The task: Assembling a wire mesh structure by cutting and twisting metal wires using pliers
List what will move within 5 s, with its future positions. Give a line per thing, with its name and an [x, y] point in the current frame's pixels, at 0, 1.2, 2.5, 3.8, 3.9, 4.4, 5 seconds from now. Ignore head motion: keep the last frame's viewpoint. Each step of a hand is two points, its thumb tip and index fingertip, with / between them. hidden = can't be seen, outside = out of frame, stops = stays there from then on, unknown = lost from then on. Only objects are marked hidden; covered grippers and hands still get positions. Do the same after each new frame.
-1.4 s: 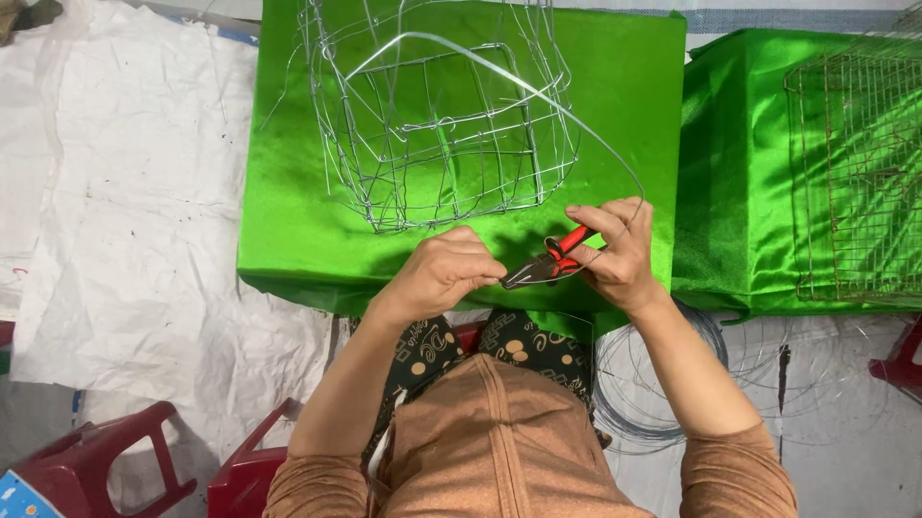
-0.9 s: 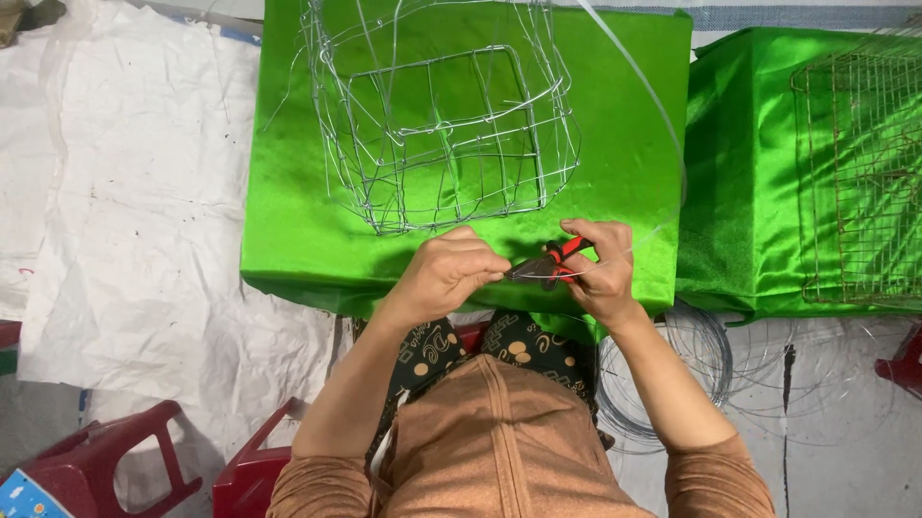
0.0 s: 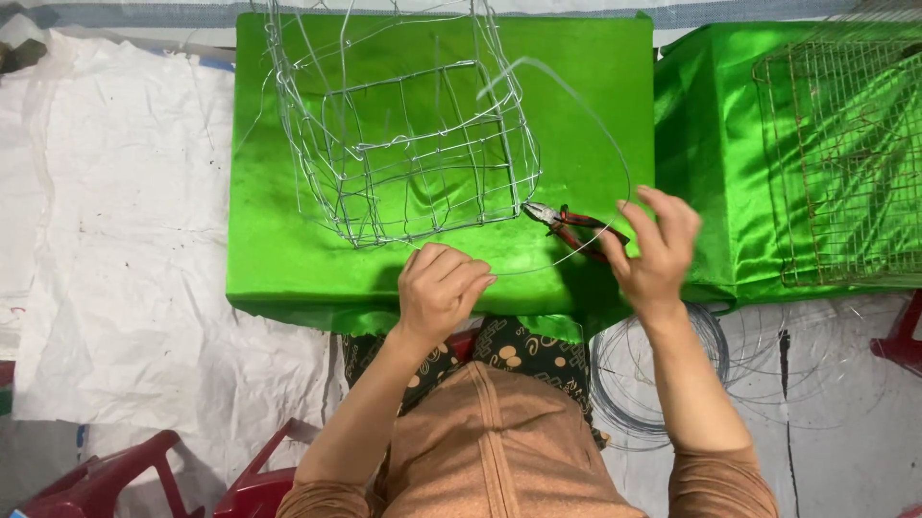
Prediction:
silver wire mesh basket: [408, 127] [408, 127] [406, 124] [428, 102] [436, 113] [435, 107] [442, 90]
long silver wire strand: [625, 180] [619, 238] [612, 204] [628, 142] [654, 154] [637, 234] [632, 223]
left hand: [490, 275]/[487, 269] [383, 256]/[338, 244] [416, 231]/[371, 218] [429, 238]/[430, 232] [416, 230]/[393, 208] [403, 223]/[403, 202] [491, 139]/[486, 154]
right hand: [598, 227]/[619, 204] [616, 220]/[627, 238] [605, 189]/[628, 193] [669, 158]/[744, 119] [679, 132]/[788, 112] [777, 209]/[748, 174] [708, 140]/[693, 128]

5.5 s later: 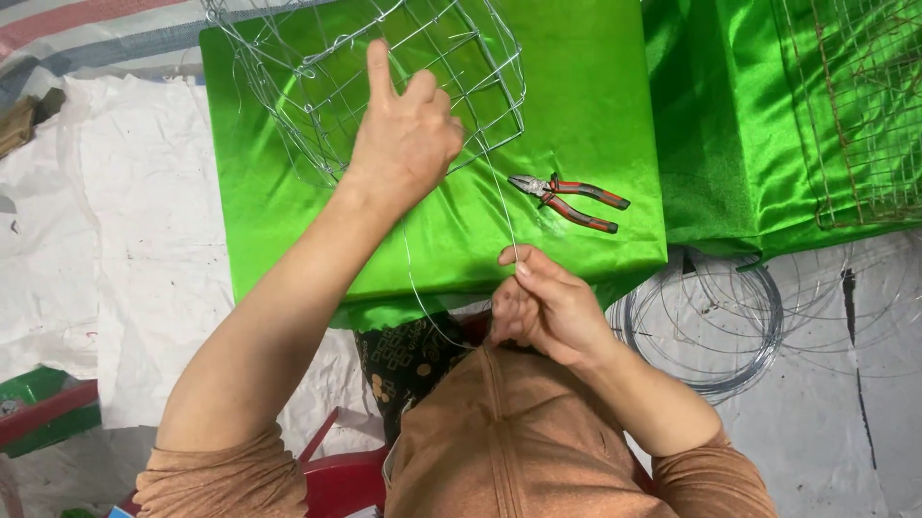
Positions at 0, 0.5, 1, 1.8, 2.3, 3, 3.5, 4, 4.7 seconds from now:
silver wire mesh basket: [377, 75] [382, 74] [387, 67] [385, 64] [395, 84] [393, 88] [389, 94] [370, 106] [357, 96]
long silver wire strand: [475, 345] [471, 349] [506, 281] [499, 287] [491, 297] [466, 321] [481, 338] [491, 331] [477, 301]
left hand: [433, 131]/[435, 139] [441, 134]/[433, 149] [436, 138]/[441, 134] [439, 167]/[432, 161] [416, 164]/[428, 146] [418, 174]/[408, 140] [447, 210]/[444, 187] [423, 229]/[411, 195] [426, 115]/[428, 120]
right hand: [519, 270]/[504, 263] [499, 281]/[486, 271] [489, 201]/[475, 200] [444, 172]/[427, 147] [447, 177]/[432, 155] [448, 152]/[426, 125] [429, 158]/[413, 149] [426, 172]/[418, 169] [461, 144]/[453, 156]

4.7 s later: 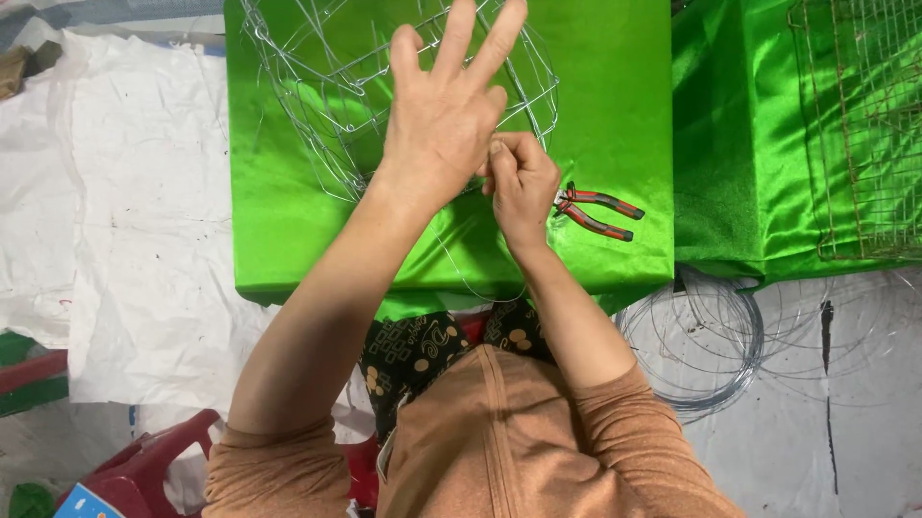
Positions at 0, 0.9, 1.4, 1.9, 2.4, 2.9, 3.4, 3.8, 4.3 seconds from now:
long silver wire strand: [497, 299] [652, 83] [650, 79] [620, 120] [634, 157] [571, 166] [584, 177] [571, 169] [554, 163]
left hand: [469, 110]/[471, 115] [447, 122]/[457, 137] [465, 123]/[485, 120] [457, 154]/[467, 150] [457, 152]/[461, 155] [476, 199]/[464, 158] [489, 160]/[473, 168] [463, 135]/[518, 118] [463, 148]/[471, 152]
right hand: [498, 143]/[488, 153] [793, 41]/[791, 17] [797, 39]/[796, 30] [634, 117]/[639, 89] [682, 116]/[689, 83] [562, 166]/[537, 163] [563, 120]/[551, 110] [523, 137]/[505, 136] [509, 135]/[512, 130]

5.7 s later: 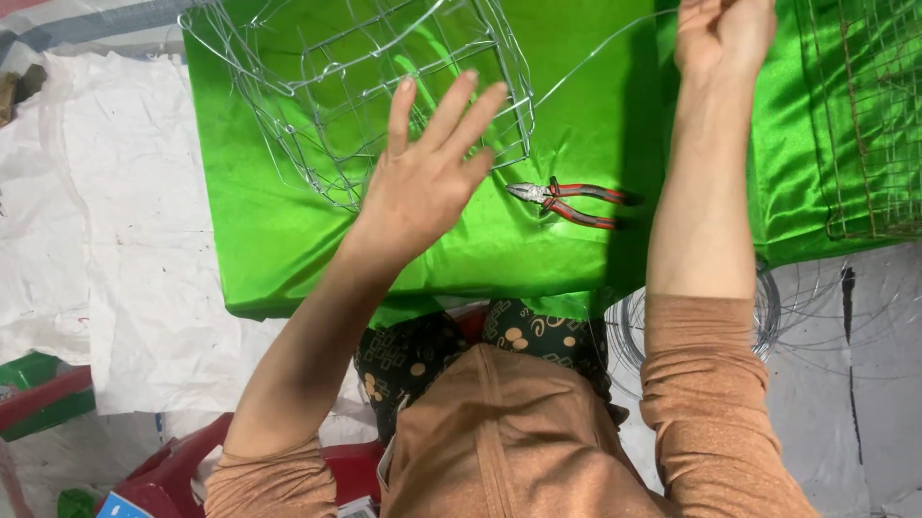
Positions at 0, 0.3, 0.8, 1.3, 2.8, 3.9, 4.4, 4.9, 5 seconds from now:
silver wire mesh basket: [377, 89] [386, 102] [401, 101] [394, 108] [397, 112] [416, 111] [409, 128] [417, 125] [418, 126]
long silver wire strand: hidden [593, 76] [572, 82] [458, 123] [458, 123] [580, 116] [574, 92] [531, 103] [532, 110]
left hand: [450, 164]/[469, 170] [295, 247]/[266, 238] [350, 194]/[357, 189] [347, 180]/[343, 158] [340, 177]/[345, 170] [349, 169]/[345, 177] [326, 180]/[256, 173] [358, 174]/[343, 151] [355, 171]/[348, 150]

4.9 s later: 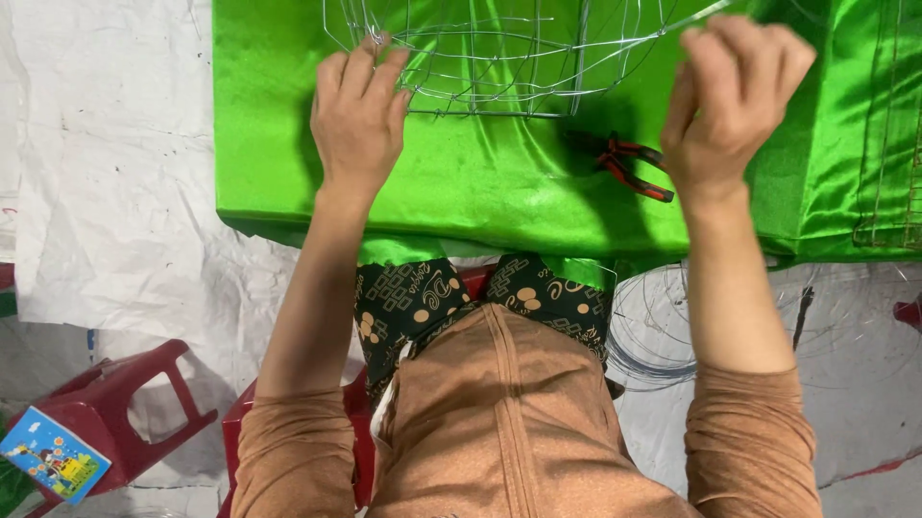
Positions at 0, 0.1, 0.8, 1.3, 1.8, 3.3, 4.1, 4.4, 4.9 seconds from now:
silver wire mesh basket: [493, 40] [495, 41] [480, 35] [474, 31] [475, 29] outside outside outside outside
long silver wire strand: [691, 17] [688, 27] [611, 12] outside outside outside [697, 43] [716, 61] [703, 82]
left hand: [408, 86]/[404, 51] [406, 81]/[410, 51] [410, 101]/[425, 93] [441, 108]/[417, 104] [425, 93]/[408, 106] [396, 52]/[383, 24] outside [315, 45]/outside [375, 96]/[368, 10]
right hand: [684, 54]/[679, 38] [599, 111]/[581, 106] [418, 94]/[460, 97] [492, 110]/[490, 111] [545, 73]/[551, 72] [674, 16]/outside outside outside outside

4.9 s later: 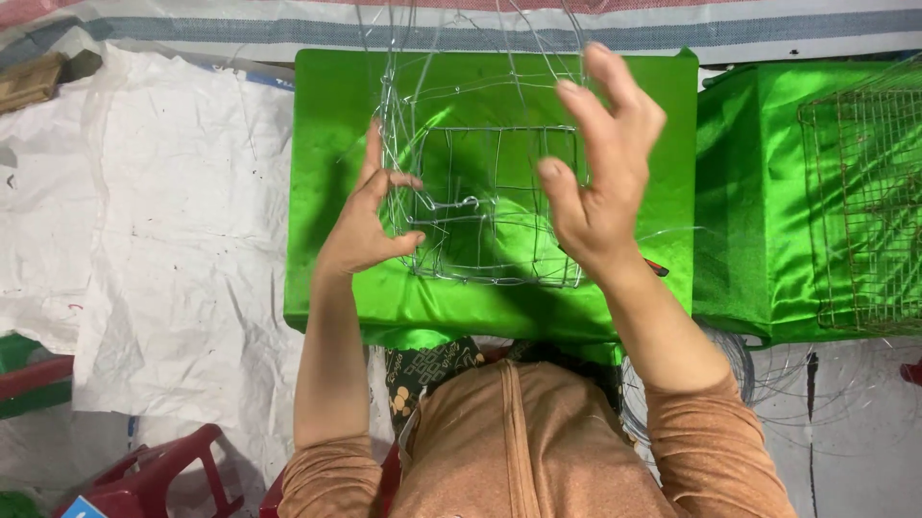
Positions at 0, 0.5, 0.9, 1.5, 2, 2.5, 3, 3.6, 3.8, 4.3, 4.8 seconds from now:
silver wire mesh basket: [483, 161] [462, 163] [464, 160] [487, 191] [487, 188] [479, 185] [477, 178] [484, 172] [483, 172] [493, 176] [496, 177]
long silver wire strand: [655, 235] [652, 202] [643, 204] [646, 249] [637, 230] [617, 225] [618, 205] [623, 197] [620, 202] [630, 208] [608, 216]
left hand: [425, 234]/[420, 179] [391, 226]/[353, 167] [391, 212]/[357, 154] [411, 214]/[370, 178] [408, 215]/[372, 177] [384, 209]/[358, 175] [413, 257]/[339, 213] [417, 247]/[410, 239] [409, 243]/[395, 225] [414, 238]/[398, 224] [418, 246]/[398, 220]
right hand: [545, 163]/[552, 89] [545, 214]/[522, 193] [537, 196]/[523, 184] [604, 260]/[602, 247] [589, 256]/[595, 237] [566, 249]/[562, 255] [572, 228]/[570, 241] [593, 214]/[587, 232] [590, 217]/[584, 234] [593, 238]/[602, 222] [484, 268]/[485, 247]

